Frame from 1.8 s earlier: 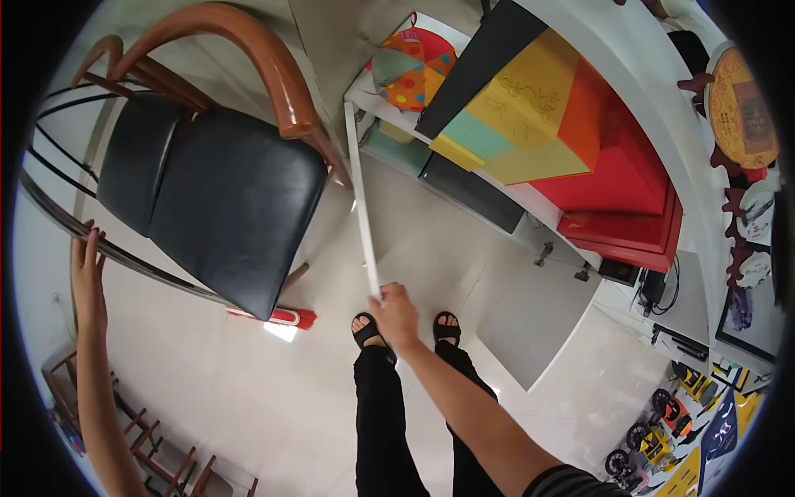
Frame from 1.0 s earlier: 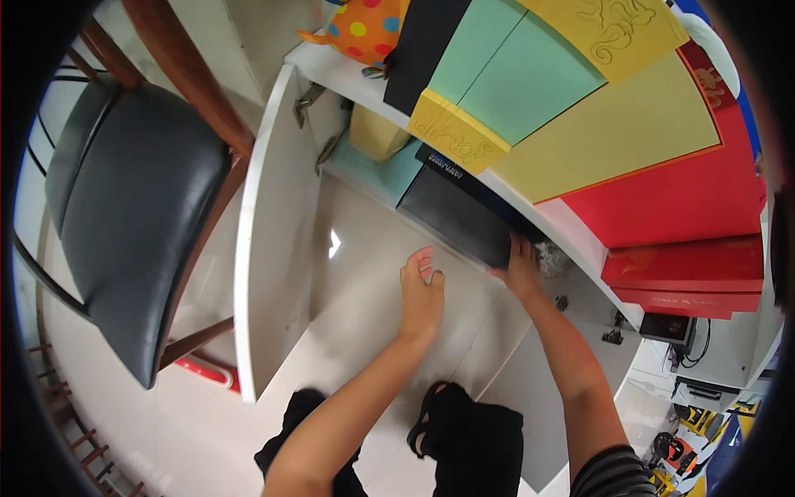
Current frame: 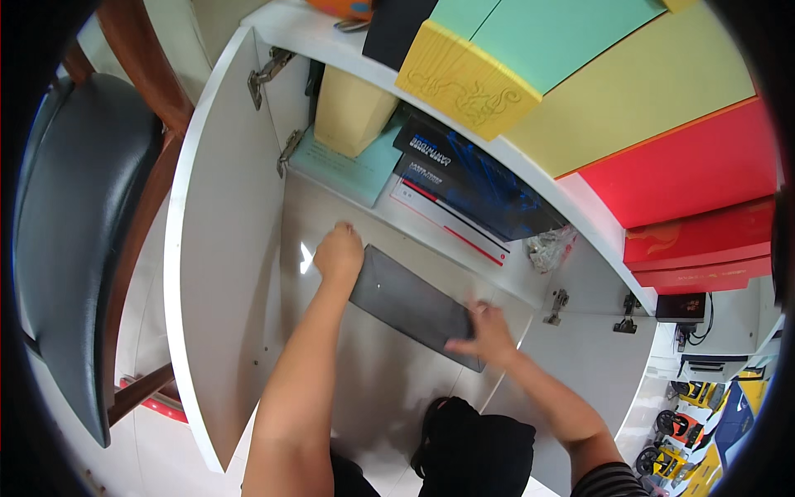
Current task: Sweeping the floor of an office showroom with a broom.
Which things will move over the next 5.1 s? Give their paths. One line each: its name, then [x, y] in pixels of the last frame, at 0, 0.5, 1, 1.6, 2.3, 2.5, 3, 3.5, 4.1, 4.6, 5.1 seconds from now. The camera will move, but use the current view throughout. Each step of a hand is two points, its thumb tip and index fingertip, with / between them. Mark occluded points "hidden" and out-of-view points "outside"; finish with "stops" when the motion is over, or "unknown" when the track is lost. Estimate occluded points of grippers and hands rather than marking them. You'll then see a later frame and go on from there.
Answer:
black and blue toner box: [478, 168] [478, 177] [488, 187] [493, 193] [497, 206] [518, 221] [507, 178] [542, 226] [506, 222] [498, 280] [454, 305]
left hand: [353, 226]/[347, 224] [439, 163]/[409, 124] [438, 162]/[414, 120] [429, 171]/[411, 122] [442, 179]/[434, 148] [468, 189]/[453, 162] [461, 156]/[432, 109] [502, 204]/[490, 165] [442, 171]/[438, 147] [412, 194]/[418, 199] [404, 204]/[410, 204]
right hand: [461, 335]/[484, 288] [545, 240]/[555, 222] [553, 247]/[561, 230] [532, 257]/[551, 226] [604, 259]/[604, 253] [616, 275]/[612, 267] [595, 217]/[603, 206] [626, 282]/[616, 266] [599, 288]/[597, 274] [590, 357]/[582, 335] [539, 388]/[538, 366]

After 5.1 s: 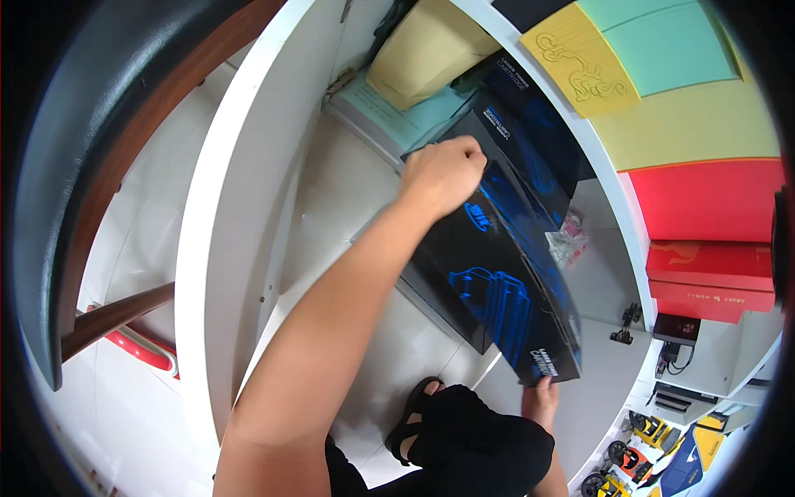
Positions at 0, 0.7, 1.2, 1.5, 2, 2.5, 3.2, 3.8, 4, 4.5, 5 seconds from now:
black and blue toner box: [497, 273] [460, 285] [470, 278] [469, 277] [462, 278] [465, 285] [460, 289] stops
black toner box with grey side: [522, 168] [522, 168] [522, 168] [522, 168] [522, 168] [522, 168] [518, 215] [566, 157] [568, 161] [573, 134] [577, 135]
black and blue toner box: [540, 118] [542, 127] [531, 126] [530, 132] [531, 140] [536, 149] stops
left hand: [475, 157]/[475, 160] [479, 190]/[456, 165] [472, 190]/[447, 177] [473, 191]/[449, 178] [471, 190]/[447, 179] [468, 192]/[438, 155] [462, 148]/[426, 151] [531, 121]/[519, 81] [516, 132]/[516, 100] [544, 129]/[540, 81] [473, 127]/[470, 126]
right hand: [548, 380]/[546, 358] [588, 173]/[609, 160] [553, 196]/[561, 160] [546, 199]/[545, 154] [564, 183]/[578, 157] [560, 239]/[583, 217] [571, 291]/[564, 281] [607, 235]/[618, 229] [603, 238]/[631, 235] [605, 196]/[628, 194] [600, 195]/[610, 195]

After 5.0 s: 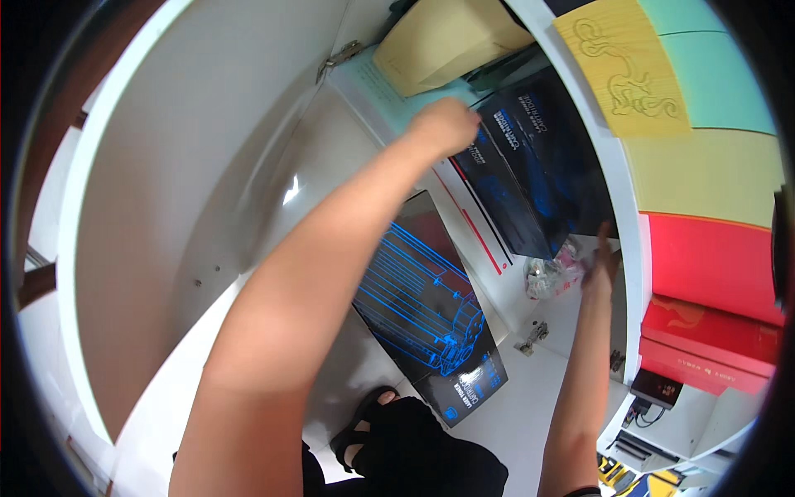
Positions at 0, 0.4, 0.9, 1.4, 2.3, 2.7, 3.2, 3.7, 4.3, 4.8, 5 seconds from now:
black and blue toner box: [422, 304] [426, 308] [478, 308] [444, 313] [440, 312] [441, 312] [439, 310] [449, 313] [572, 220] [537, 183] [539, 183]
black and blue toner box: [497, 193] [497, 193] [497, 193] [513, 193] [495, 218] [501, 189] [512, 178] [491, 195] stops
left hand: [477, 129]/[474, 128] [464, 203]/[418, 195] [486, 195]/[456, 180] [432, 218]/[424, 202] [427, 219]/[418, 203] [429, 219]/[418, 205] [429, 218]/[418, 203] [427, 209]/[378, 201] [500, 114]/[489, 105] [413, 113]/[415, 106] [396, 123]/[399, 116]
right hand: [603, 231]/[612, 233] [495, 385]/[487, 367] [531, 373]/[514, 362] [530, 248]/[559, 226] [512, 284]/[523, 237] [503, 253]/[493, 226] [515, 235]/[503, 204] [497, 385]/[483, 371] [590, 284]/[571, 273] [581, 252]/[564, 245] [530, 287]/[525, 279]

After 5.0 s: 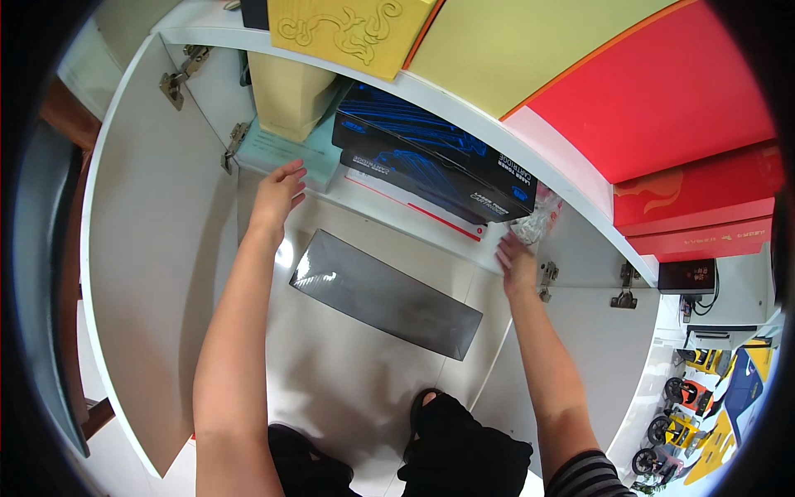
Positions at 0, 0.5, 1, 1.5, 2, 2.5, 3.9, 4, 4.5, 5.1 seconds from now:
stack of red and white posters: [412, 205] [428, 214] [436, 212] [430, 211] [474, 243] [602, 395] hidden hidden hidden hidden
left hand: [296, 172]/[301, 163] [365, 179]/[368, 178] [394, 179]/[392, 174] [398, 174]/[402, 162] [395, 175]/[398, 162] [408, 178]/[417, 173] [392, 175]/[384, 170] [361, 163]/[326, 154] [373, 155]/[346, 112] [373, 158]/[337, 115]
right hand: [513, 238]/[506, 233] [480, 235]/[482, 231] [475, 228]/[479, 228] [472, 248]/[471, 249] [539, 331]/[536, 320] [679, 452]/[682, 430] [545, 458]/[536, 456] [521, 443]/[511, 443] [532, 196]/[530, 196] [528, 194]/[524, 194]

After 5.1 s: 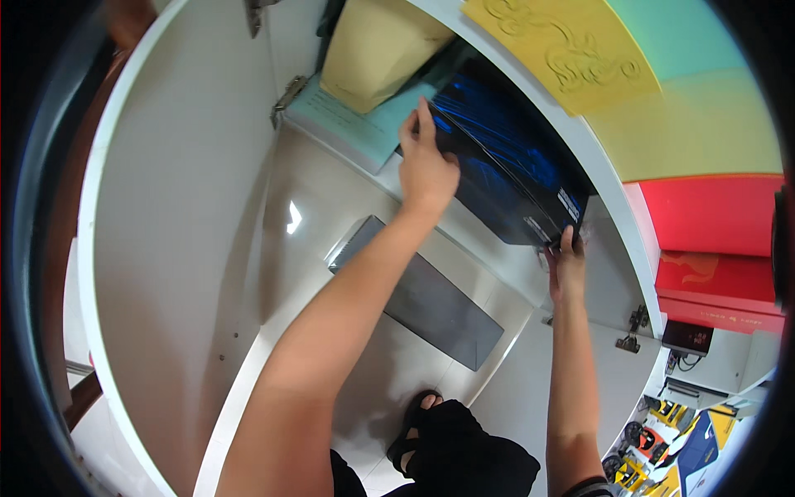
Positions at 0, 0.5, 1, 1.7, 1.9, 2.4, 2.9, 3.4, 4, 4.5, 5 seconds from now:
black toner box with grey side: [422, 296] [422, 293] [473, 286] [543, 188] [520, 181] [503, 179] stops
clear plastic bag of small items: [563, 252] [563, 252] [563, 252] [563, 252] [563, 252] [563, 252] [565, 255] [539, 248] [560, 255] [566, 255] [567, 256]
left hand: [446, 155]/[422, 99] [380, 195]/[366, 187] [399, 210]/[408, 194] [490, 131]/[499, 85] [437, 86]/[436, 66] [418, 89]/[391, 61] [437, 117]/[414, 79] [427, 114]/[404, 78] [438, 120]/[413, 80] [433, 120]/[414, 81] [404, 161]/[397, 116]
right hand: [573, 227]/[565, 225] [518, 324]/[516, 325] [554, 371]/[537, 350] [631, 269]/[614, 242] [610, 258]/[592, 236] [514, 279]/[505, 266] [537, 259]/[540, 250] [538, 245]/[539, 237] [553, 254]/[568, 240] [564, 264]/[577, 254] [491, 308]/[490, 299]

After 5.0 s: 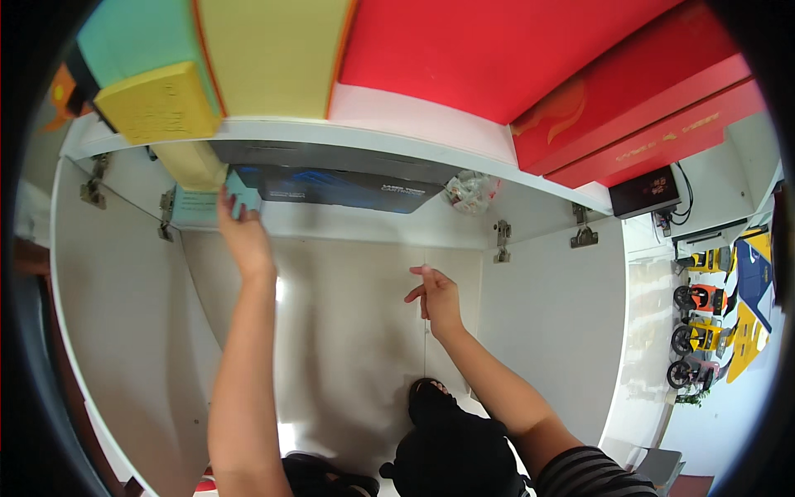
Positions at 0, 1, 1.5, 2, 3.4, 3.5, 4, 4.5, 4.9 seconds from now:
white cabinet door: [130, 311] [163, 298] [206, 228] [206, 193] stops
white cabinet door: [553, 329] [524, 330] [490, 256] [488, 225] stops
left hand: [254, 211]/[231, 182] [221, 466]/[198, 442] [345, 271]/[319, 277] [380, 257]/[326, 215] outside outside outside outside outside
right hand: [422, 281]/[419, 273] [577, 410]/[572, 412] [490, 297]/[473, 317] [476, 192]/[453, 193] unknown

